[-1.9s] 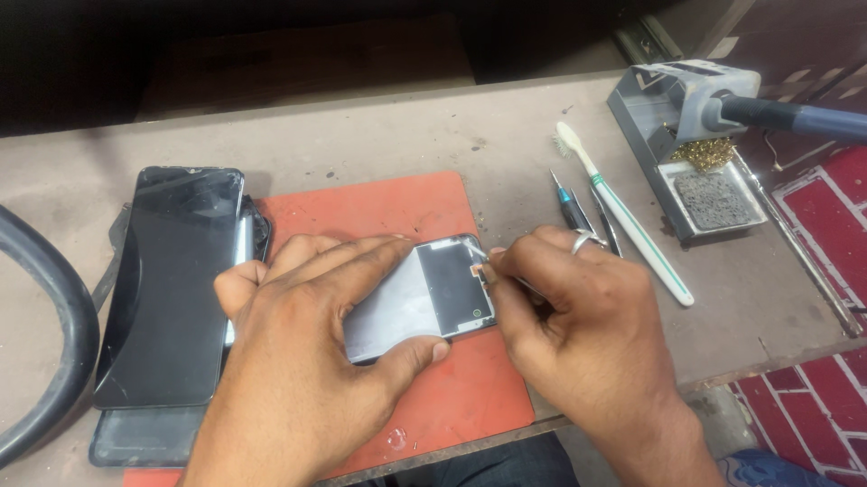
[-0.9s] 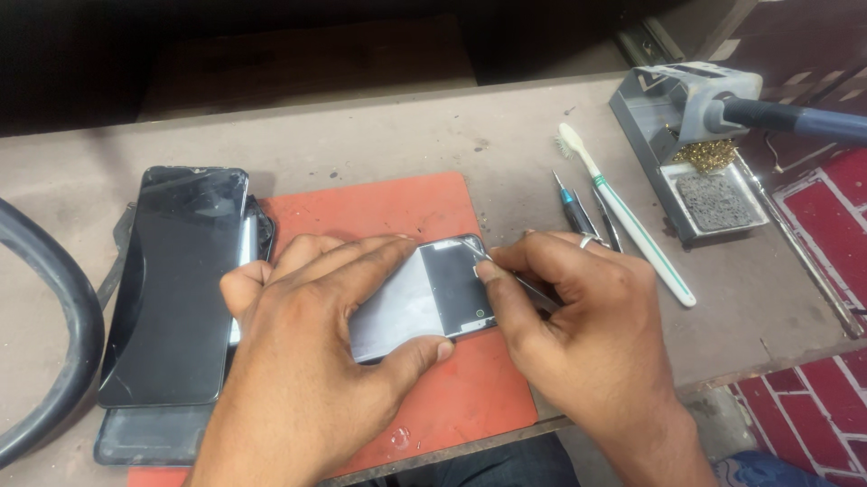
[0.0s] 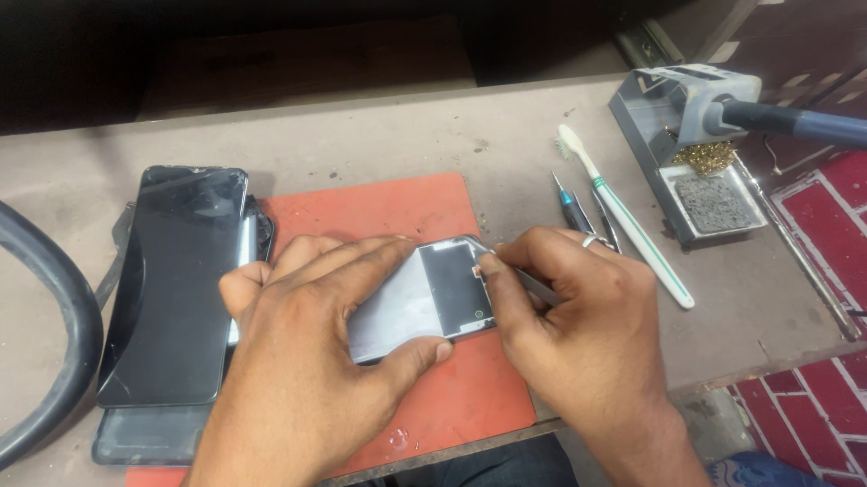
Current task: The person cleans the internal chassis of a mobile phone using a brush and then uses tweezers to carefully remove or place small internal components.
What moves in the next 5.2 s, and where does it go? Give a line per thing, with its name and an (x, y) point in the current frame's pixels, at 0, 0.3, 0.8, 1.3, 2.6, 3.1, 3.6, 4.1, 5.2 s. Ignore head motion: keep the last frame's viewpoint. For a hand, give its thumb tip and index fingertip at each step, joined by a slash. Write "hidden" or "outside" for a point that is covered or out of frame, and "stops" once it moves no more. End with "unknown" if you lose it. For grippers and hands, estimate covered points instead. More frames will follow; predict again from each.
curved silver tweezers: (532, 284) (542, 285) (530, 286) (520, 284) (493, 282) (496, 285) (504, 293) (502, 292) (507, 302)
left hand: (443, 358)/(408, 249) (442, 360)/(410, 248) (445, 355)/(410, 245) (443, 358)/(407, 242) (442, 356)/(380, 212) (440, 357)/(379, 217) (438, 356)/(381, 216) (439, 354)/(383, 220) (437, 357)/(385, 226)
right hand: (493, 263)/(507, 267) (497, 262)/(507, 266) (490, 264)/(500, 266) (489, 273)/(497, 269) (477, 284)/(478, 281) (476, 286)/(485, 289) (478, 281)/(495, 296) (472, 279)/(495, 296) (481, 280)/(498, 294)

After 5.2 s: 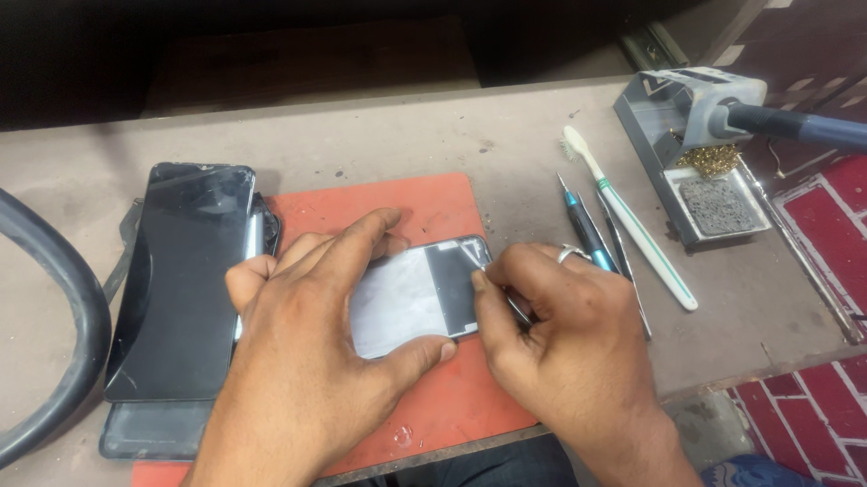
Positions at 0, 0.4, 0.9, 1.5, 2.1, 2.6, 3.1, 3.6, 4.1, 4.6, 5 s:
curved silver tweezers: (512, 303) (501, 301) (522, 297) (513, 300) (529, 296) (542, 293) (526, 296) (539, 297) stops
right hand: (485, 280)/(503, 295) (472, 286)/(483, 297) (492, 273)/(515, 297) (484, 277)/(504, 293) (494, 274)/(498, 272) (515, 271)/(526, 278) (493, 274)/(507, 285) (503, 272)/(519, 285) (506, 266)/(522, 278) (503, 265)/(517, 271) (511, 266)/(523, 273)

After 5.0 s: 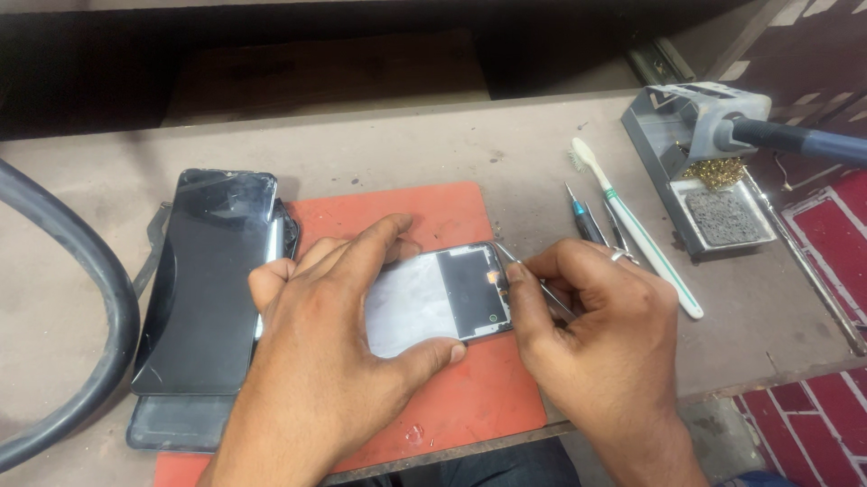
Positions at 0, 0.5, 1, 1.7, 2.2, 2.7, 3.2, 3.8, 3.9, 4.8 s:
curved silver tweezers: (550, 295) (556, 299) (564, 326) (565, 334) (564, 338) (565, 340) (572, 348) (570, 348) (564, 339) (560, 337)
right hand: (521, 269)/(532, 276) (523, 277)/(537, 286) (533, 301)/(544, 309) (534, 309)/(550, 311) (537, 310)/(548, 310) (538, 311)/(549, 315) (541, 323)/(556, 326) (538, 320)/(554, 322) (535, 311)/(550, 314) (530, 310)/(544, 311)

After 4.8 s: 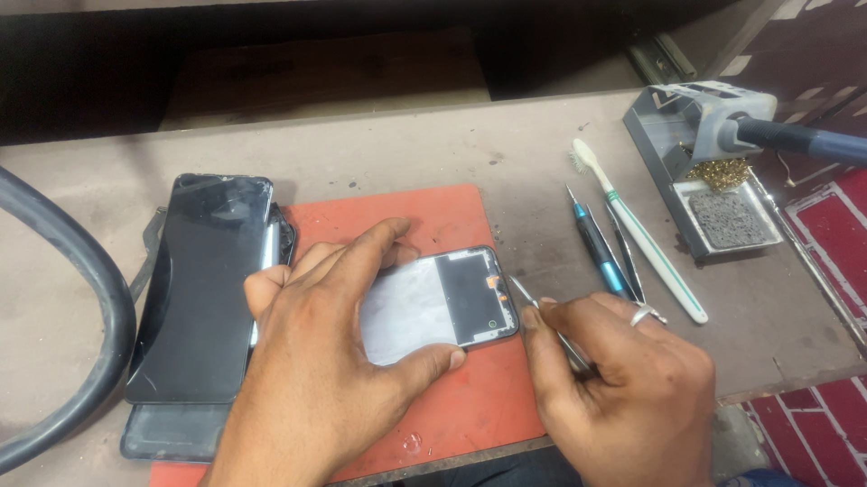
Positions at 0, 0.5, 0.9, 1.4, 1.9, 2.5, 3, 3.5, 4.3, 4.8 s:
curved silver tweezers: (564, 341) (567, 340) (573, 349) (575, 362) (589, 380) (582, 377) (586, 385) (590, 385) (586, 375) (591, 353)
right hand: (533, 314)/(547, 314) (535, 314)/(546, 308) (540, 323)/(555, 318) (547, 338)/(558, 335) (557, 356)/(565, 357) (552, 352)/(562, 343) (556, 359)/(566, 354) (558, 364)/(569, 365) (560, 355)/(569, 356) (559, 329)/(577, 319)

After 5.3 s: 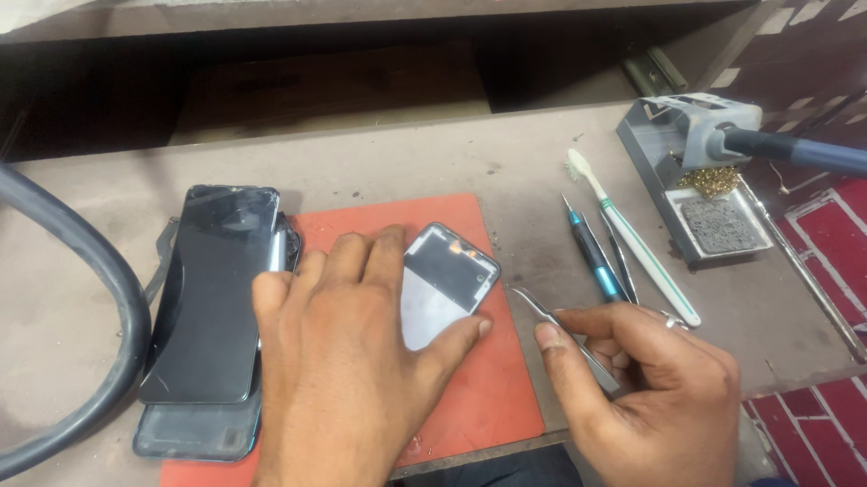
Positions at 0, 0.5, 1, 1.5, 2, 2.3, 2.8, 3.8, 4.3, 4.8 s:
phone chassis with silver and black interior: (413, 314) (417, 345) (431, 342) (433, 338) (443, 299) (449, 317) stops
curved silver tweezers: (585, 353) (580, 355) (537, 359) (494, 432) (561, 369) (571, 366) (623, 390) (586, 329) (428, 323) (429, 323)
left hand: (477, 330)/(398, 241) (459, 295)/(371, 232) (399, 263)/(367, 249) (369, 259)/(341, 264) (344, 280)/(319, 269) (380, 346)/(330, 298) (430, 385)/(419, 269) (443, 406)/(387, 257) (371, 396)/(316, 254) (380, 393)/(325, 251)
right hand: (551, 331)/(566, 319) (554, 341)/(562, 319) (499, 378)/(526, 328) (438, 440)/(516, 293) (530, 384)/(536, 202) (556, 392)/(515, 234) (583, 385)/(582, 249) (523, 352)/(554, 256) (431, 332)/(420, 310) (403, 324)/(397, 310)

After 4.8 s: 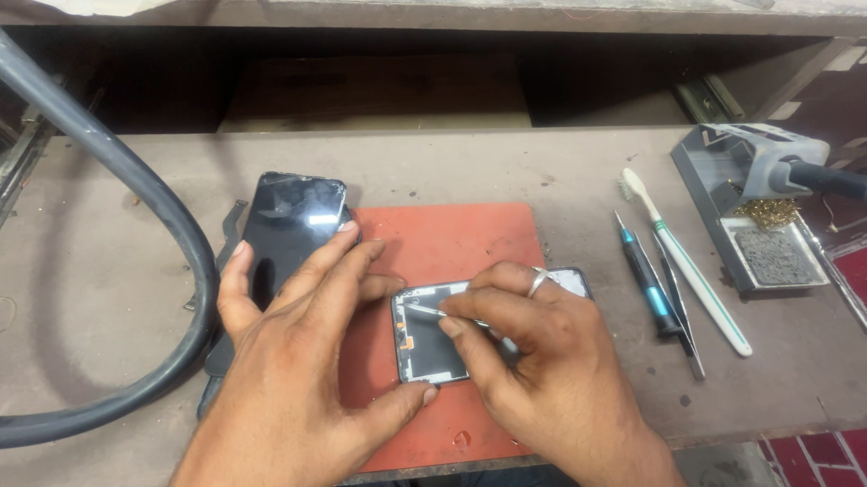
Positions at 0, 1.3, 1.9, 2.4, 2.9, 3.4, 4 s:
left hand: (423, 389)/(381, 246) (405, 396)/(386, 358) (402, 395)/(387, 363) (403, 397)/(390, 365) (404, 396)/(394, 362) (405, 398)/(392, 359) (407, 394)/(399, 351)

